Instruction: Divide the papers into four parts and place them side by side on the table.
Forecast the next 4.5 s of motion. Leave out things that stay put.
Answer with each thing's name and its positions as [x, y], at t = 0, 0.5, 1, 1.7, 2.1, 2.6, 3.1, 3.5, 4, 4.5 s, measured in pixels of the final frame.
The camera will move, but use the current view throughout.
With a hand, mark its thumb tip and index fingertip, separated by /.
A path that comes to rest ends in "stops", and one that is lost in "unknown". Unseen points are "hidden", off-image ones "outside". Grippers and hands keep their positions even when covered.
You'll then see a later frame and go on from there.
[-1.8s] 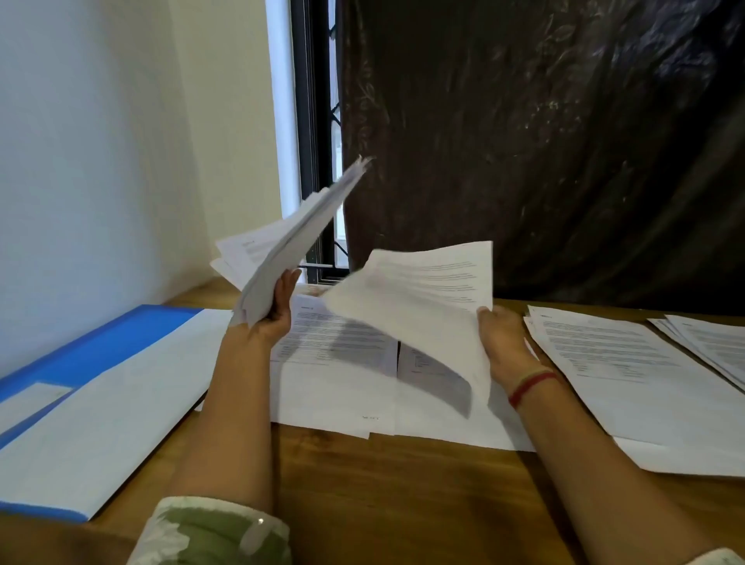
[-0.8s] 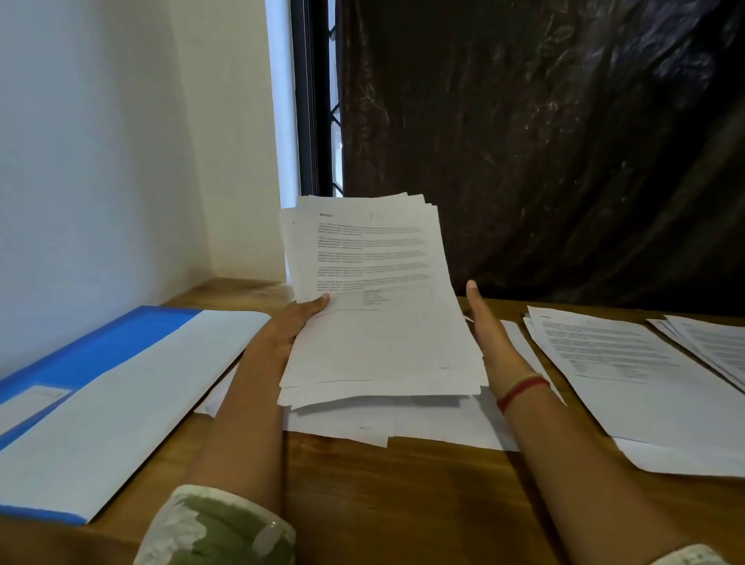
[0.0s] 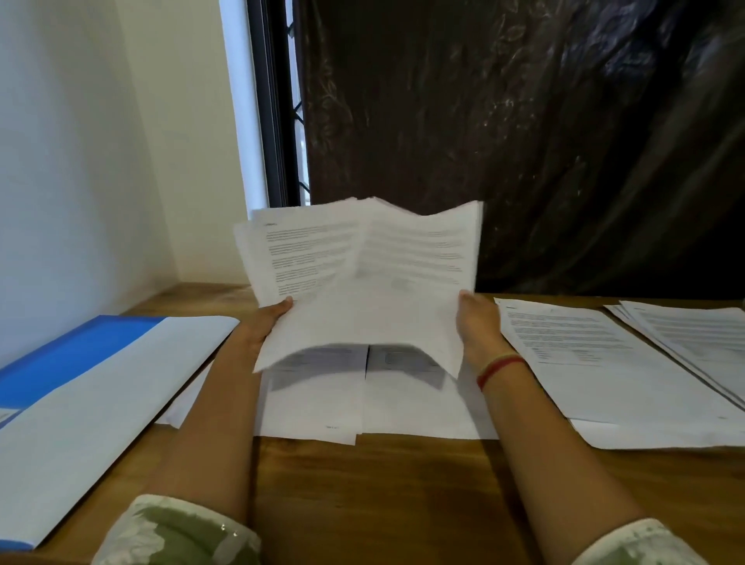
bundle of printed papers: [317, 280] [316, 253] [331, 260] [373, 315] [370, 315] [339, 286] [249, 220] [319, 238] [486, 253] [569, 266]
printed white sheet: [402, 285] [537, 254] [449, 361] [441, 369] stops
printed white sheet: hidden hidden [339, 258] [381, 316] [383, 312] [475, 258] [529, 268] [495, 254] [583, 284] outside
left hand: [295, 298]/[300, 297] [289, 286]/[313, 287] [307, 290]/[312, 291] [338, 308]/[342, 304] [340, 309]/[346, 304] [321, 302]/[326, 293] [239, 274]/[282, 275] [297, 280]/[327, 282] [466, 291]/[470, 287] [552, 301]/[546, 306]
right hand: [464, 297]/[454, 305] [526, 301]/[501, 300] [502, 354]/[511, 353] [441, 316]/[456, 319] [449, 306]/[459, 300] [525, 322]/[522, 321] [517, 315]/[509, 312] [501, 312]/[508, 319] [655, 322]/[645, 302] outside

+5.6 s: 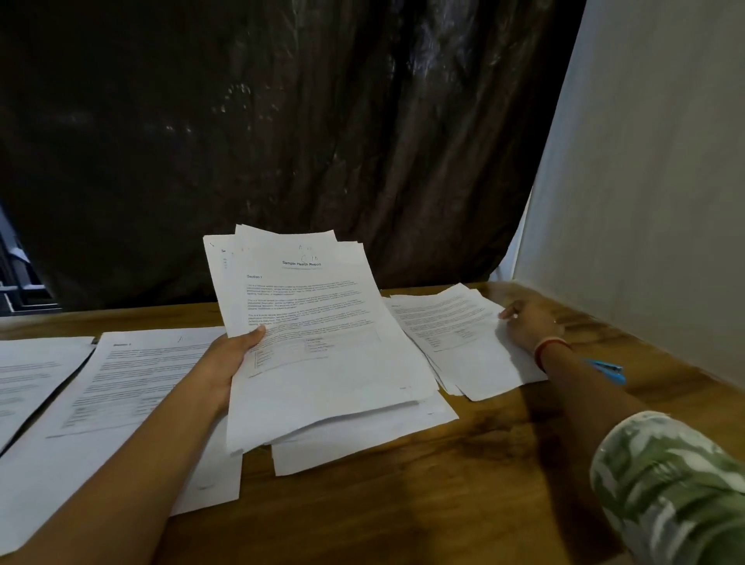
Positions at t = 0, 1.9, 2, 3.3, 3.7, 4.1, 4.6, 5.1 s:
bundle of printed papers: [320, 338] [312, 340] [314, 340] hidden [114, 236] [96, 261] [74, 293] [127, 332]
printed sheet with title: [324, 338] [470, 342] [478, 338] stops
printed white sheet: hidden [319, 344] [321, 344] hidden [382, 292] [215, 367] [171, 412] [159, 473]
left hand: [271, 331]/[278, 323] [262, 327]/[263, 318] [264, 328]/[266, 320] unknown
right hand: [510, 321]/[507, 321] [498, 311]/[511, 303] [480, 288]/[488, 285] unknown

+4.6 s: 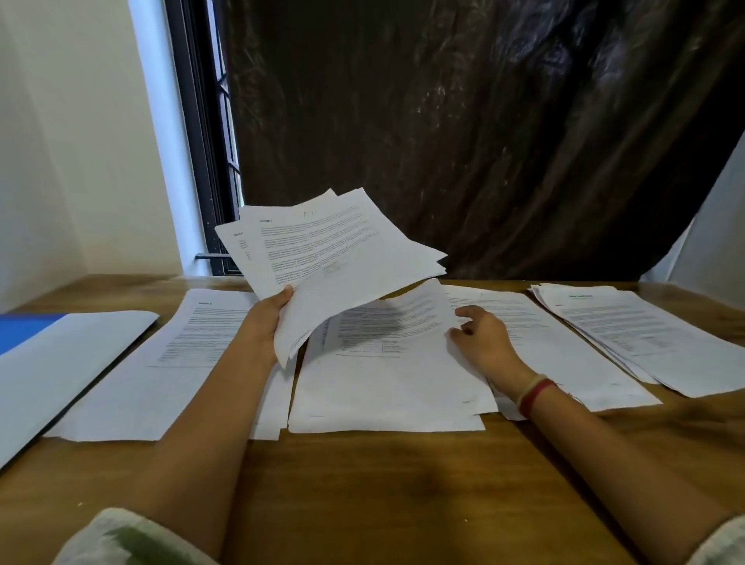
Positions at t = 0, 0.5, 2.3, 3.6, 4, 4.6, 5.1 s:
bundle of printed papers: [326, 259] [360, 292] [281, 251] [306, 255] [258, 254] [305, 275] [360, 306]
printed white sheet: [390, 359] [386, 404] hidden hidden hidden hidden hidden
printed white sheet: [335, 259] [363, 290] [388, 360] [392, 383] [392, 383] hidden hidden
printed white sheet: hidden hidden [287, 251] [423, 272] [455, 266] [391, 366] [387, 365]
left hand: [295, 289]/[300, 281] [315, 291]/[319, 285] [262, 283]/[268, 275] [297, 289]/[305, 283] [234, 276]/[240, 280] [271, 290]/[276, 280] [317, 301]/[324, 294]
right hand: [451, 329]/[455, 310] [466, 268]/[455, 283] [443, 332]/[447, 332] [487, 294]/[477, 300] [472, 308]/[468, 316] [447, 306]/[461, 306] [418, 317]/[418, 325]

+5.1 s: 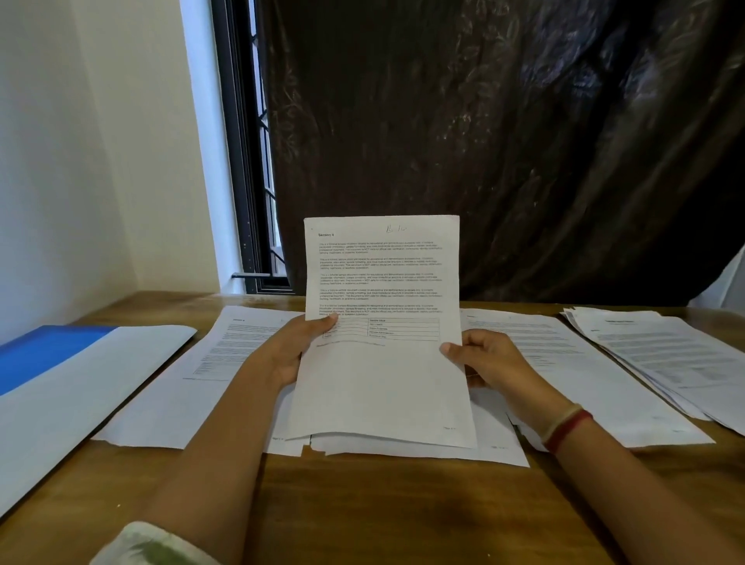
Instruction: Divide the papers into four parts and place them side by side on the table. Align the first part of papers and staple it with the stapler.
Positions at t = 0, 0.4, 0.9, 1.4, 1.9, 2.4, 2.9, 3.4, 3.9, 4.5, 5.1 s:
bundle of printed papers: [383, 326] [371, 318] [490, 272] [561, 360] [548, 365] stops
pile of printed papers: [209, 375] [209, 375] [209, 375] [209, 375] [209, 375] [209, 375] [209, 375] [209, 375] [209, 375] [223, 375] [175, 330]
left hand: [342, 320]/[349, 313] [333, 318]/[338, 313] [346, 301]/[357, 307] [384, 315]/[385, 316] [387, 320]/[387, 322] [332, 316]/[326, 319] [280, 352]/[271, 347] [234, 343]/[221, 337] [231, 347]/[200, 328] [209, 354]/[217, 343] [163, 317]/[161, 306]
right hand: [441, 339]/[442, 346] [426, 356]/[418, 351] [568, 321]/[562, 324] [626, 363]/[639, 355] [603, 357]/[617, 335] [387, 368]/[387, 357] [272, 380]/[287, 365] [275, 394]/[290, 378] [278, 393]/[293, 377] [278, 392]/[291, 375] [307, 361]/[327, 343]

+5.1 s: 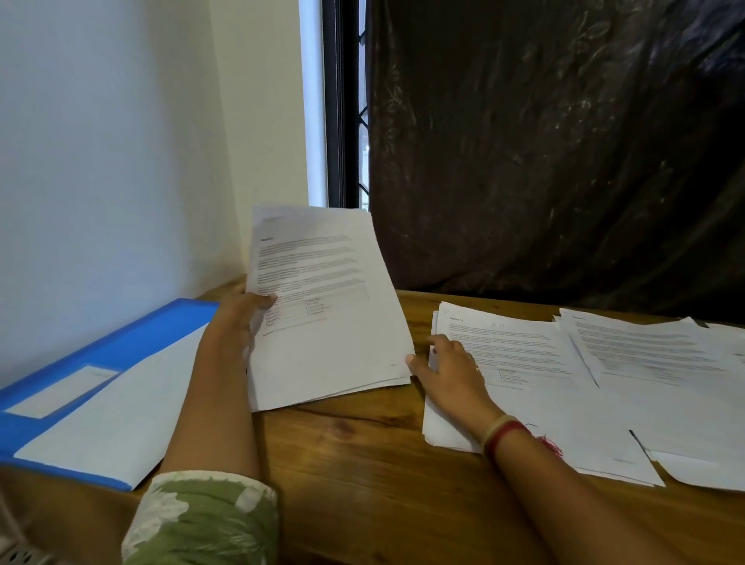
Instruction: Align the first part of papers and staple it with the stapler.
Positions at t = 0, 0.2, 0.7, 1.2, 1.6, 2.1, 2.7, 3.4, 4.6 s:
pile of printed papers: [324, 309] [325, 292] [410, 296] [419, 324] [435, 329] [437, 329] [433, 341] [485, 391] [495, 386]
pile of printed papers: [524, 387] [524, 387] [525, 418] [531, 388] [543, 347] [536, 328] [534, 337] [481, 394] [486, 388]
left hand: [277, 298]/[274, 288] [284, 294]/[286, 276] [359, 294]/[359, 274] [369, 317]/[371, 299] [384, 322]/[384, 303] [379, 319]/[383, 303] [374, 327]/[378, 312] [405, 343]/[414, 328] [417, 343]/[415, 320]
right hand: [406, 351]/[423, 335] [411, 347]/[422, 335] [486, 355]/[493, 347] [496, 442]/[480, 376] [478, 389]/[476, 361] [499, 377]/[503, 352] [500, 374]/[498, 368] [519, 350]/[519, 346] [554, 328]/[552, 331]

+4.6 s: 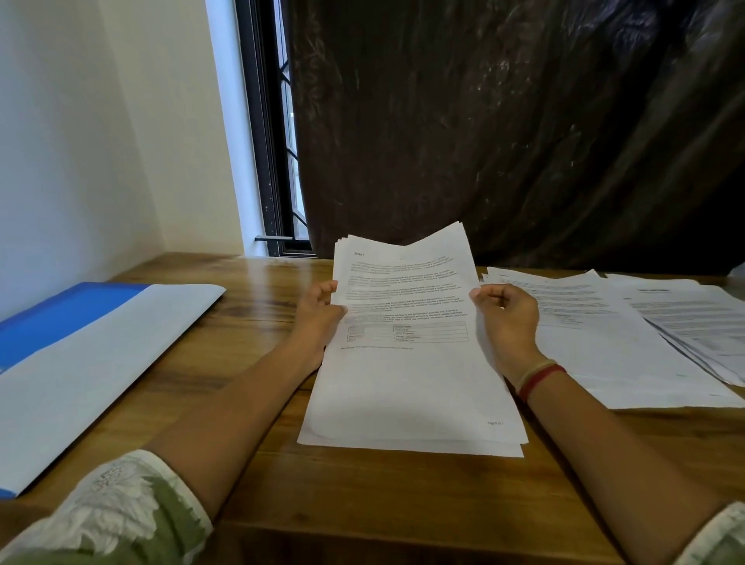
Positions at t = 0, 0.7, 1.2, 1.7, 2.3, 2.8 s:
left hand: [349, 310]/[346, 288] [346, 313]/[353, 289] [342, 317]/[349, 300] [357, 303]/[361, 296] [359, 309]/[356, 294] [360, 313]/[359, 279]
right hand: [474, 286]/[473, 289] [462, 285]/[474, 287] [472, 288]/[466, 290] [483, 283]/[494, 272] [499, 268]/[488, 268] [496, 275]/[487, 280]

